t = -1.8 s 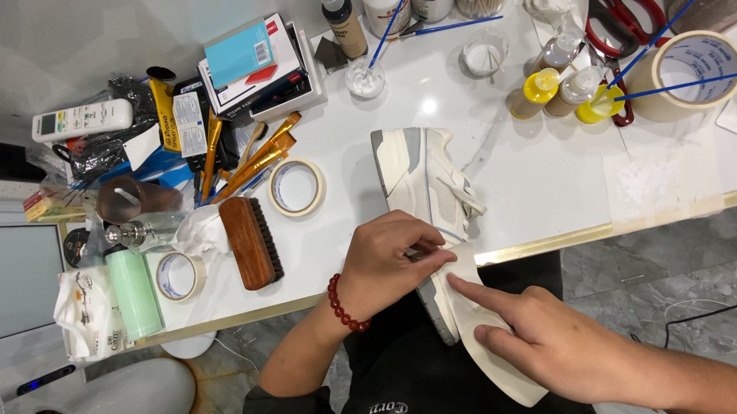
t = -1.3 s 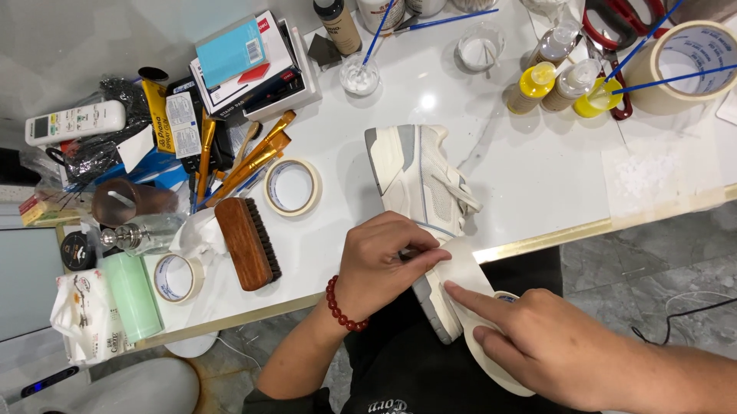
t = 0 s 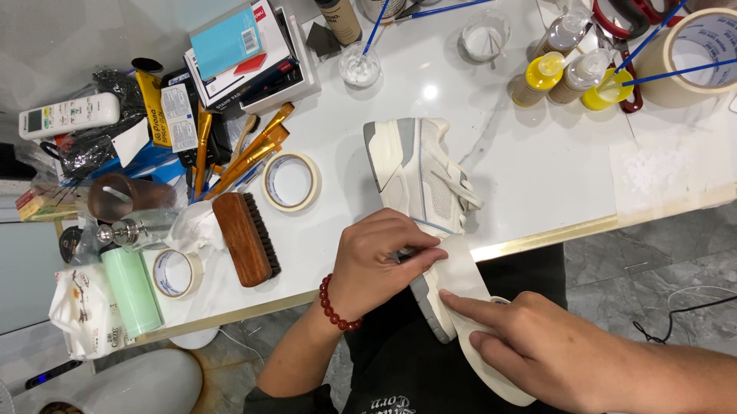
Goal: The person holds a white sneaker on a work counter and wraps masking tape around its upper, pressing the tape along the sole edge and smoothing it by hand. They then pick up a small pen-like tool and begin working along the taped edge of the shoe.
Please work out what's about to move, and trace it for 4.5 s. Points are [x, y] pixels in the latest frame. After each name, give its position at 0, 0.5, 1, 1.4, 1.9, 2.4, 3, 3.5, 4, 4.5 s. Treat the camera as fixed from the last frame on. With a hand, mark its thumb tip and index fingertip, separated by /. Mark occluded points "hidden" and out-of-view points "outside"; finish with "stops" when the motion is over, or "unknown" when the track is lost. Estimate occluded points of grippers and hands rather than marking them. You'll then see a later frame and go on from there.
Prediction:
white sneaker with grey sole: [426, 209] [431, 218] [427, 226] stops
wide masking tape roll: [501, 354] [500, 361] [492, 367] [494, 369] [499, 379] [501, 367] [490, 364] [502, 375] [508, 370] [506, 369]
left hand: [442, 255]/[435, 245] [413, 244]/[414, 231] [442, 327]/[431, 281] [442, 363]/[434, 300] [440, 356]/[437, 296] [434, 351]/[425, 286] [432, 348]/[427, 302] [435, 346]/[434, 294] [442, 347]/[438, 297] [430, 347]/[445, 269]
right hand: [478, 340]/[434, 295] [481, 349]/[438, 298] [479, 361]/[437, 312] [479, 359]/[441, 311] [482, 360]/[442, 305] [481, 348]/[442, 305] [473, 360]/[434, 313] [488, 364]/[467, 303] [493, 348]/[482, 302] [490, 350]/[465, 315]

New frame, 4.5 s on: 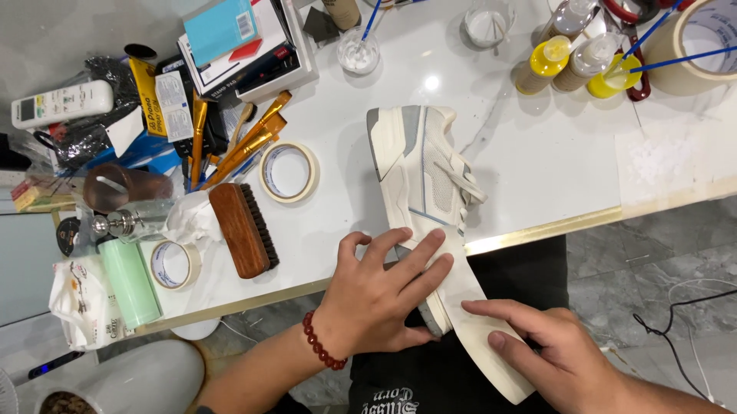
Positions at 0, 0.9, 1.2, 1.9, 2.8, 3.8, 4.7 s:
white sneaker with grey sole: [424, 216] [420, 217] [419, 218] [410, 225] [405, 219] [396, 222] [388, 228]
wide masking tape roll: [509, 359] [499, 364] [501, 371] [505, 388] [509, 381] [489, 374] [492, 335]
left hand: [432, 337]/[447, 259] [440, 298]/[436, 304] [435, 300]/[431, 305] [433, 304]/[432, 309] [420, 290]/[418, 296] [428, 302]/[416, 293] [433, 317]/[409, 300]
right hand: [493, 340]/[467, 305] [477, 347]/[447, 316] [475, 366]/[453, 325] [477, 380]/[458, 335] [475, 361]/[452, 323] [462, 367]/[438, 333] [466, 367]/[439, 330]

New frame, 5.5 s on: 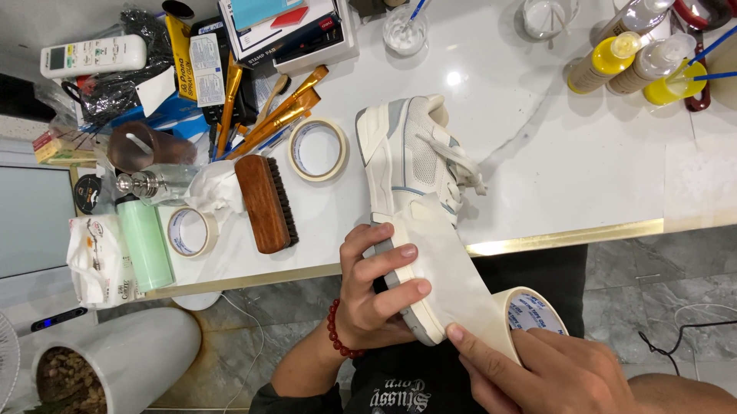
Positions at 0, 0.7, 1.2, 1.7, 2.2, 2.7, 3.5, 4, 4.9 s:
white sneaker with grey sole: [417, 216] [406, 216] [403, 219] [401, 217] [400, 212] [397, 216] [391, 219] [405, 252] [391, 236]
wide masking tape roll: [524, 330] [512, 326] [513, 325] [510, 315] [509, 306] [503, 302] [491, 291] [502, 362] [480, 371]
left hand: [457, 314]/[427, 286] [435, 307]/[412, 288] [444, 323]/[424, 299] [444, 334]/[410, 294] [447, 331]/[396, 286] [442, 331]/[376, 276] [426, 322]/[361, 271] [445, 369]/[379, 304] [422, 334]/[384, 298]
right hand: [478, 363]/[455, 329] [478, 362]/[453, 330] [484, 366]/[459, 335] [477, 361]/[445, 328] [467, 356]/[441, 321] [459, 354]/[432, 325] [444, 345]/[418, 321] [494, 378]/[451, 336] [464, 391]/[439, 349]

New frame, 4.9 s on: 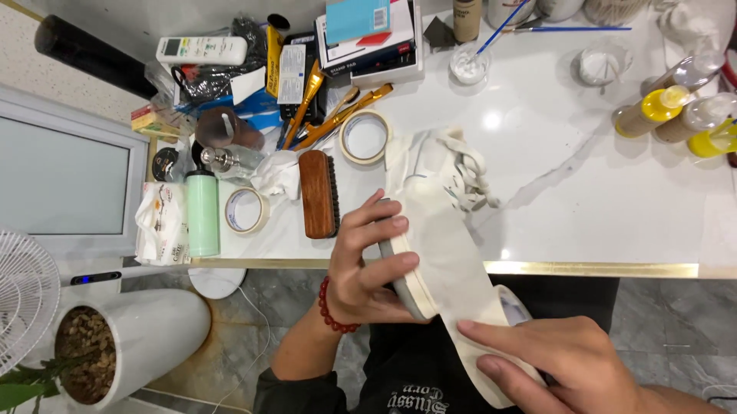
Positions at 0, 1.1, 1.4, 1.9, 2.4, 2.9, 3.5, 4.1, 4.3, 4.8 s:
white sneaker with grey sole: [435, 219] [455, 231] [461, 228] [439, 222] [434, 215] [428, 210] [414, 196] stops
wide masking tape roll: [503, 347] [533, 328] [534, 336] [501, 321] [487, 307] [474, 289] [472, 287] [464, 289] [464, 282] [473, 267]
left hand: [450, 314]/[426, 265] [461, 316]/[412, 236] [468, 303]/[412, 207] [423, 273]/[400, 169] [405, 228]/[419, 198] [385, 213]/[401, 185] [373, 197]/[387, 171] [398, 197]/[378, 162] [396, 195]/[381, 166] [374, 178]/[384, 161]
right hand: [486, 366]/[467, 323] [511, 355]/[473, 312] [536, 334]/[496, 291] [483, 289]/[442, 254] [470, 292]/[442, 236] [451, 278]/[431, 230] [440, 258]/[409, 213] [445, 281]/[425, 227] [447, 275]/[423, 225] [457, 269]/[418, 211]

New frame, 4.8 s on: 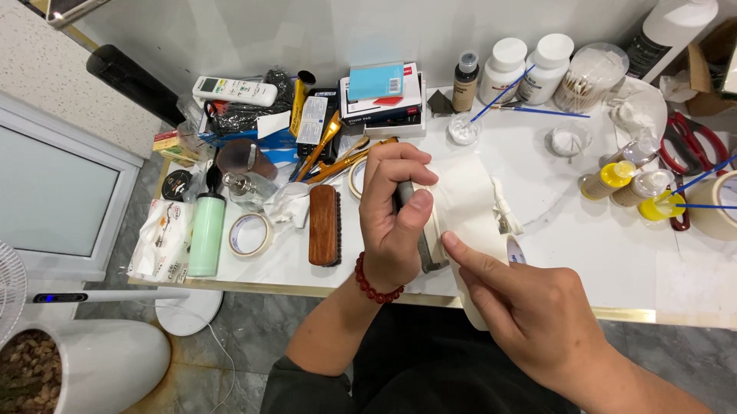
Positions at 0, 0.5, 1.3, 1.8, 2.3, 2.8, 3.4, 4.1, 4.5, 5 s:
white sneaker with grey sole: [455, 209] [453, 212] [452, 201] [451, 191] [452, 189] [457, 185] [456, 181] [454, 188] [443, 178] [448, 181]
wide masking tape roll: [492, 282] [497, 330] [482, 307] [481, 290] [482, 293] [477, 286] [486, 280] [480, 280] [480, 267] [483, 275]
left hand: [423, 195]/[428, 184] [420, 202]/[426, 192] [446, 215]/[422, 175] [438, 198]/[417, 159] [442, 200]/[420, 160] [442, 208]/[420, 141] [445, 203]/[419, 138] [441, 226]/[407, 133] [430, 204]/[390, 122] [435, 212]/[388, 115]
right hand: [476, 285]/[447, 231] [482, 303]/[460, 265] [471, 287]/[450, 245] [456, 274]/[438, 224] [460, 282]/[438, 230] [464, 269]/[446, 228] [470, 260]/[454, 228] [469, 275]/[449, 231] [464, 246]/[444, 217] [465, 254]/[444, 214]

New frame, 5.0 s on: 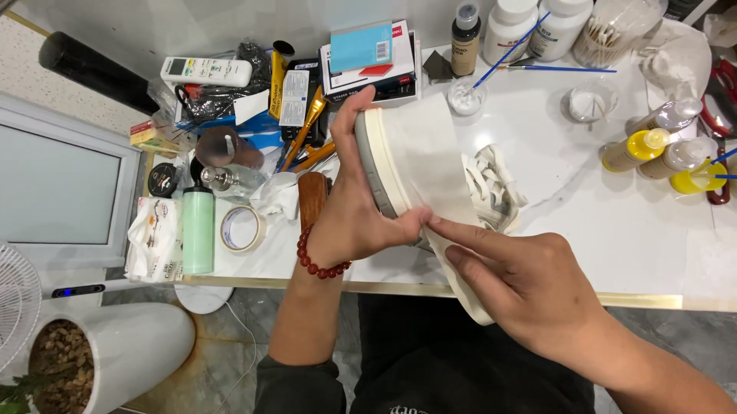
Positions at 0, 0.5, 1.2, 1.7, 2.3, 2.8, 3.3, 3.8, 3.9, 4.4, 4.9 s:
white sneaker with grey sole: [435, 178] [434, 187] [447, 177] [452, 167] [440, 172] [436, 175] [434, 174] [433, 176] [433, 176] [432, 175] [427, 175]
wide masking tape roll: [478, 284] [481, 300] [510, 305] [505, 288] [480, 276] [477, 272] [472, 275] [472, 274] [469, 270] [472, 263] [467, 261]
left hand: [423, 214]/[360, 103] [413, 216]/[353, 111] [433, 194]/[380, 108] [439, 188]/[385, 101] [428, 218]/[367, 100] [433, 212]/[360, 109] [431, 208]/[348, 107] [427, 211]/[348, 100] [428, 210]/[347, 101] [425, 205]/[345, 104] [425, 210]/[322, 114]
right hand: [458, 259]/[433, 214] [469, 276]/[440, 232] [497, 254]/[469, 233] [486, 248]/[464, 222] [468, 260]/[446, 222] [449, 258]/[432, 224] [447, 261]/[428, 223] [442, 259]/[432, 229] [441, 256]/[430, 229] [436, 269]/[422, 218] [436, 260]/[420, 232]

